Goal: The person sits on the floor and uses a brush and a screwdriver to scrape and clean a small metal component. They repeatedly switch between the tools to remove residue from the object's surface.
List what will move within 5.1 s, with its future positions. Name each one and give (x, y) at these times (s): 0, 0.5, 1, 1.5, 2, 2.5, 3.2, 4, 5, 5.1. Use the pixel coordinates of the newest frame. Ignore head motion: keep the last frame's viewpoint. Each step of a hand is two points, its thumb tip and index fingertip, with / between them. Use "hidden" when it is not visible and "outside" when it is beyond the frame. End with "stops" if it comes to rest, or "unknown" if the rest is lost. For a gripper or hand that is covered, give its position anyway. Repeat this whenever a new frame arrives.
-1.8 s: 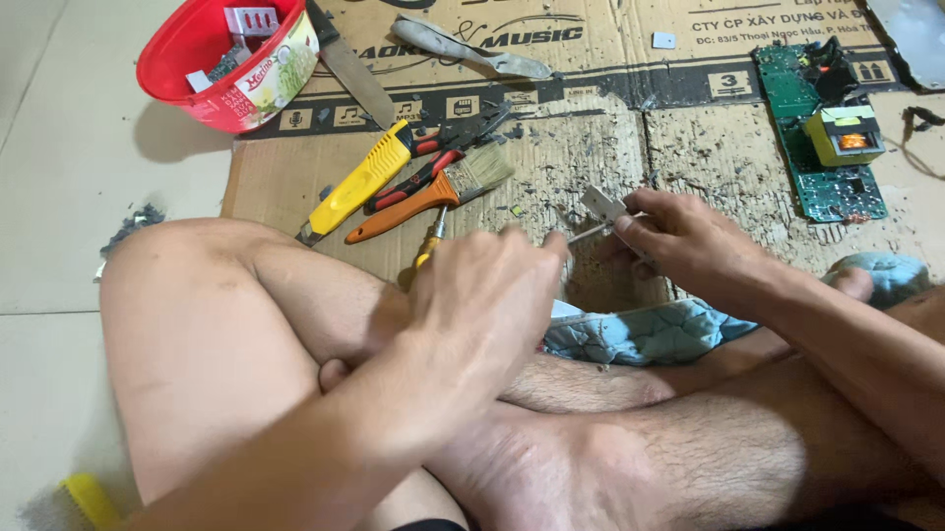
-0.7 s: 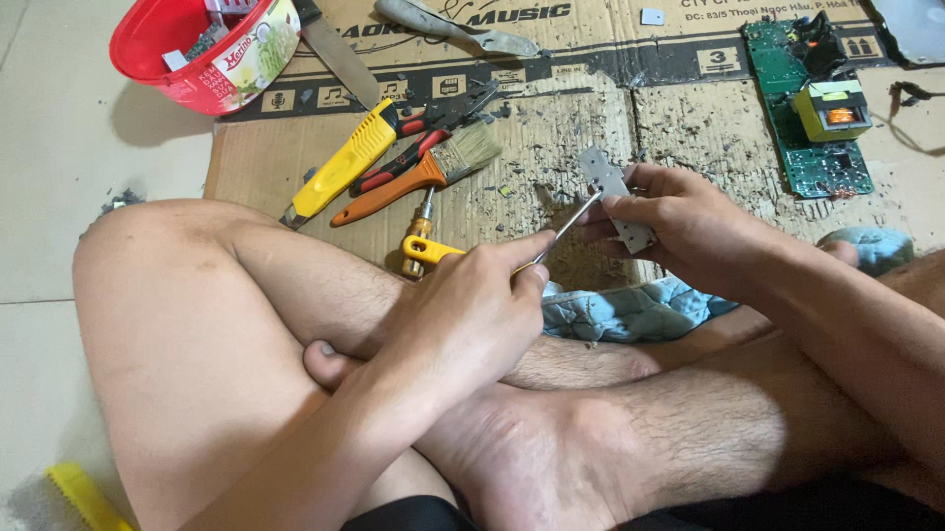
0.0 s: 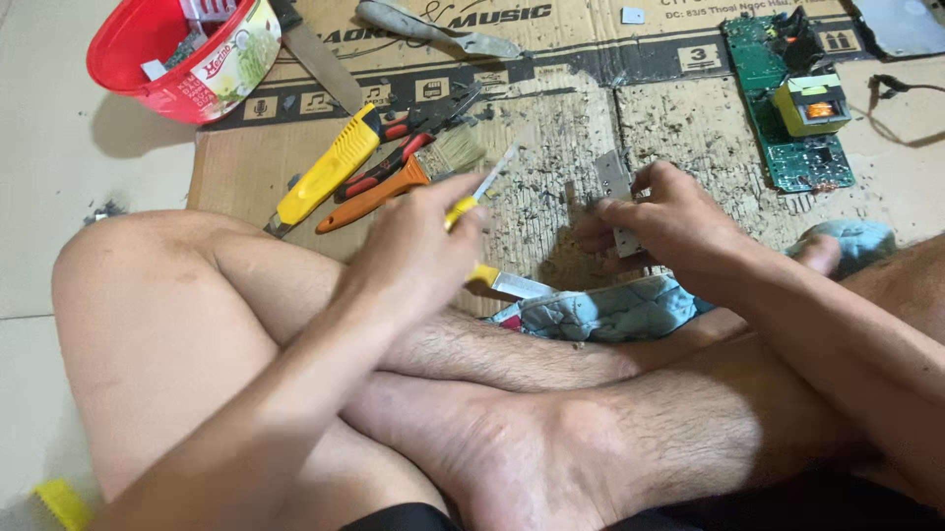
small gray metal plate: (617, 205) (576, 201) (572, 210) (564, 226) (573, 216) (571, 217) (574, 217) (575, 220) (592, 196) (587, 199)
yellow and red screwdriver: (464, 205) (431, 151) (419, 161) stops
yellow-handled knife: (481, 274) (481, 274) (481, 265) (461, 229) (451, 221) (449, 229) (449, 229) (449, 227) (468, 201) (470, 205)
left hand: (470, 223)/(481, 183) (425, 182)/(435, 145) (501, 279)/(510, 265) (494, 217)/(476, 232) (507, 200)/(498, 210) (518, 199)/(494, 210) (515, 204)/(494, 220) (516, 196)/(493, 212) (521, 168)/(505, 203) (525, 173)/(508, 209)
right hand: (601, 207)/(623, 189) (590, 211)/(579, 190) (585, 228)/(580, 205) (576, 225)/(580, 215) (575, 217)/(582, 222) (572, 215)/(579, 224) (563, 219)/(573, 227) (571, 223)/(577, 235) (587, 170)/(594, 221) (584, 174)/(592, 224)

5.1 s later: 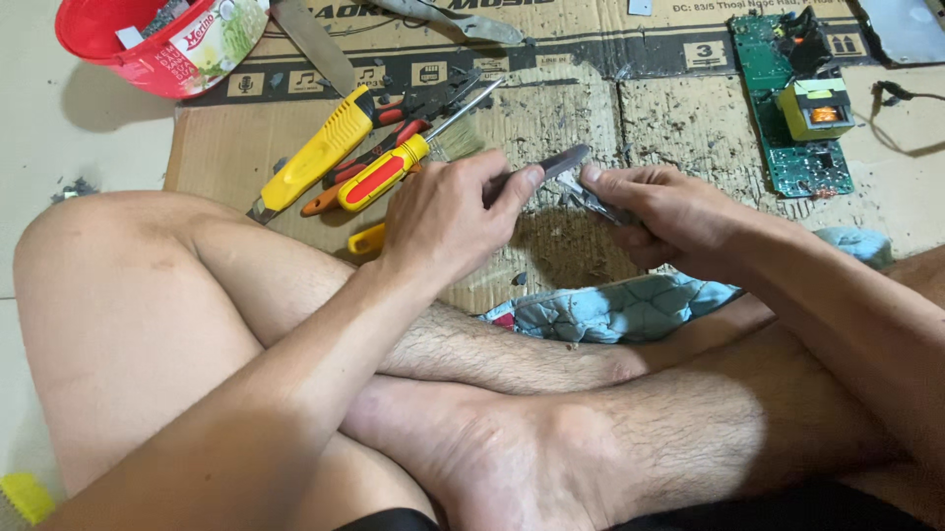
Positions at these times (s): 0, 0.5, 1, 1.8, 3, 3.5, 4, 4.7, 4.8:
small gray metal plate: (589, 196) (576, 218) (575, 222) (572, 218) (586, 189) (569, 190) stops
yellow-handled knife: (470, 198) (441, 216) (457, 232) (454, 232) (461, 212) (458, 216) (477, 228) (470, 205) (471, 209)
left hand: (527, 167)/(507, 203) (514, 193)/(491, 214) (536, 206)/(509, 219) (526, 201)/(501, 218) (523, 182)/(517, 190) (541, 187)/(516, 207) (565, 201)/(533, 219) (547, 196)/(534, 193) (536, 191)/(526, 189)
right hand: (587, 170)/(593, 221) (577, 227)/(571, 242) (578, 227)/(567, 239) (577, 223)/(571, 237) (599, 212)/(618, 193) (593, 228)/(605, 219) stops

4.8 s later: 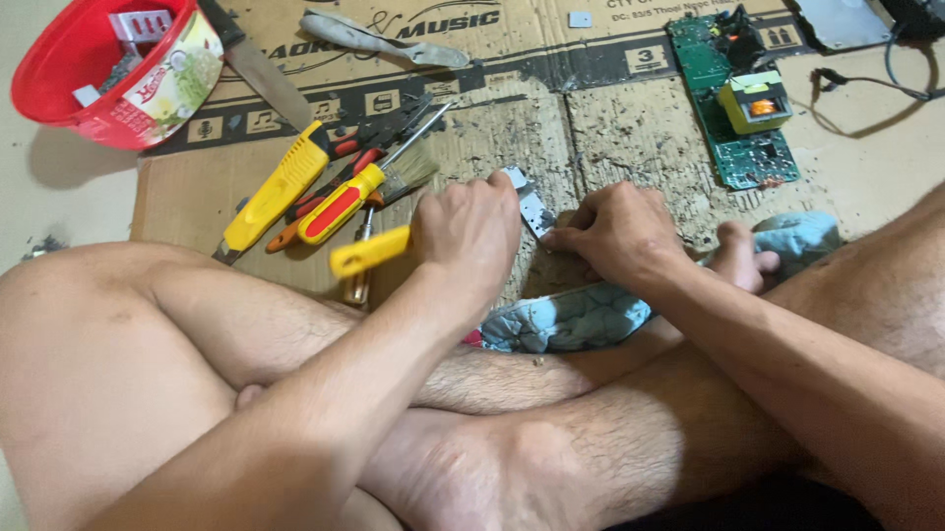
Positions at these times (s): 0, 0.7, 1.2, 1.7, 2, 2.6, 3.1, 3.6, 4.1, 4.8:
small gray metal plate: (532, 205) (537, 207) (538, 207) (546, 218) (549, 219) (541, 207) (536, 204) (536, 205) (529, 200) (533, 195)
yellow-handled knife: (434, 230) (432, 211) (435, 220) (445, 209) (449, 207) (437, 206) (432, 212) (433, 211) (429, 240) (512, 231)
left hand: (495, 207)/(487, 205) (490, 196)/(493, 196) (495, 207)/(494, 212) (511, 193)/(505, 202) (511, 200)/(508, 215) (491, 204)/(491, 213) (493, 202)/(489, 208) (499, 196)/(498, 204) (511, 218)/(496, 223) (528, 229)/(509, 266)

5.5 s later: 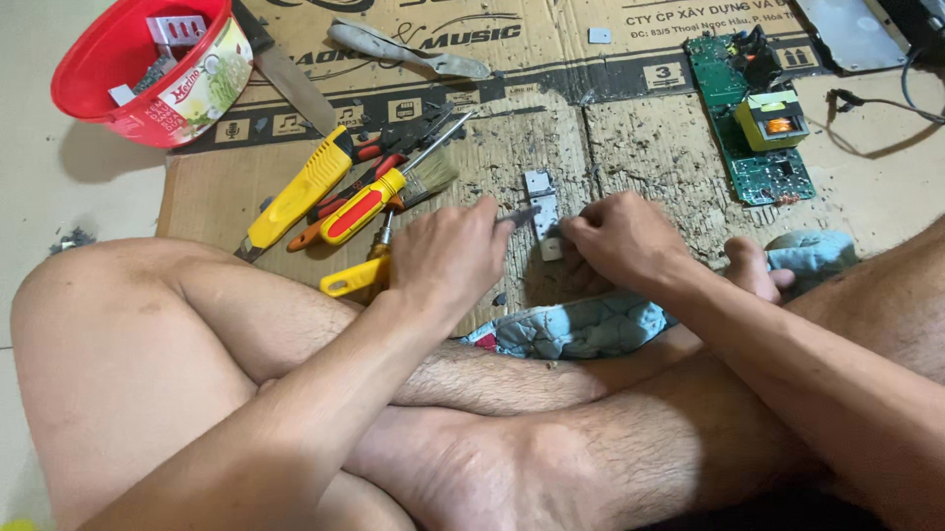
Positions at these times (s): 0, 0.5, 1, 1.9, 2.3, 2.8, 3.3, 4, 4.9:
small gray metal plate: (543, 214) (546, 224) (554, 233) (553, 229) stops
yellow-handled knife: (430, 251) (410, 242) (417, 226) (426, 236) (425, 231) (422, 234) (424, 236) (424, 229) (423, 209)
left hand: (499, 230)/(487, 233) (475, 226)/(479, 225) (512, 226)/(497, 236) (523, 227)/(505, 237) (522, 225)/(504, 233) (519, 226)/(503, 241) (521, 225)/(506, 238) (523, 227)/(508, 236) (523, 214)/(507, 216)
right hand: (565, 229)/(568, 247) (567, 224)/(564, 203) (565, 241)/(565, 221) stops

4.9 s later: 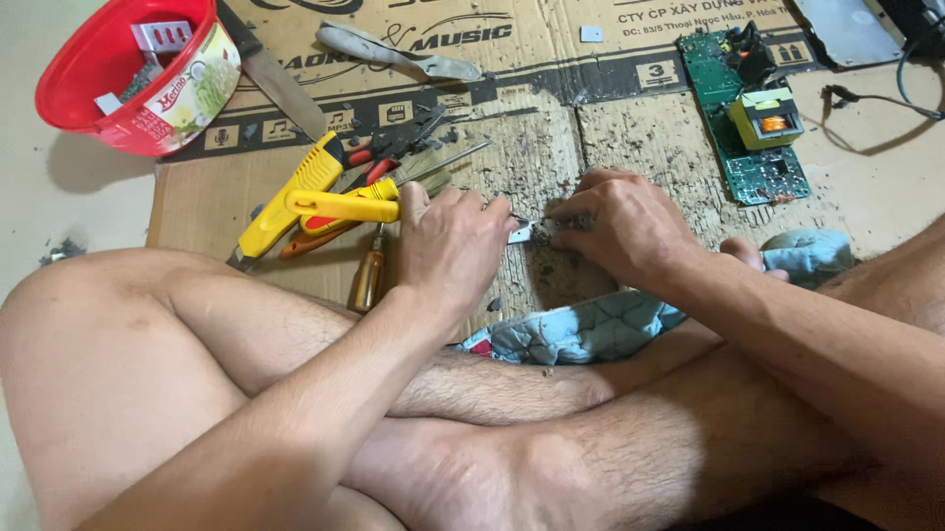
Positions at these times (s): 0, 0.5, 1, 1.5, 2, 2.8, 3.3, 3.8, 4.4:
left hand: (514, 217)/(499, 219) (514, 223)/(495, 230) (522, 235)/(502, 241) (520, 225)/(507, 235) (521, 218)/(502, 231) (518, 223)/(502, 228) (510, 225)/(499, 224) (518, 228)/(509, 230) (516, 229)/(500, 238)

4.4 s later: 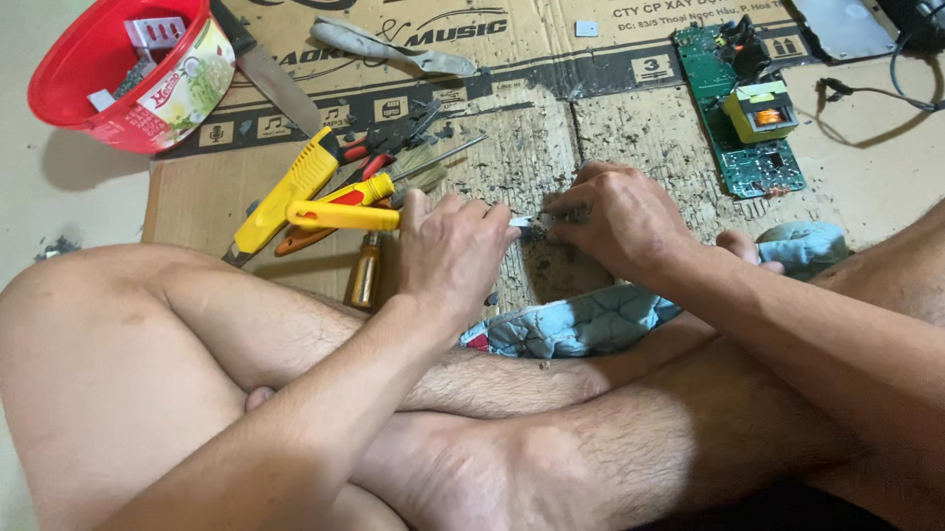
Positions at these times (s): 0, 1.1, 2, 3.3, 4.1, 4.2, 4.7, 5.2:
small gray metal plate: (545, 220) (535, 215) stops
yellow-handled knife: (412, 221) (413, 228) (416, 251) (406, 221) (403, 242) (404, 243) (403, 244) (408, 254)
right hand: (553, 230)/(555, 208) (546, 229)/(548, 215) (543, 228)/(546, 224) (543, 234)/(547, 224) (545, 234)/(538, 221) stops

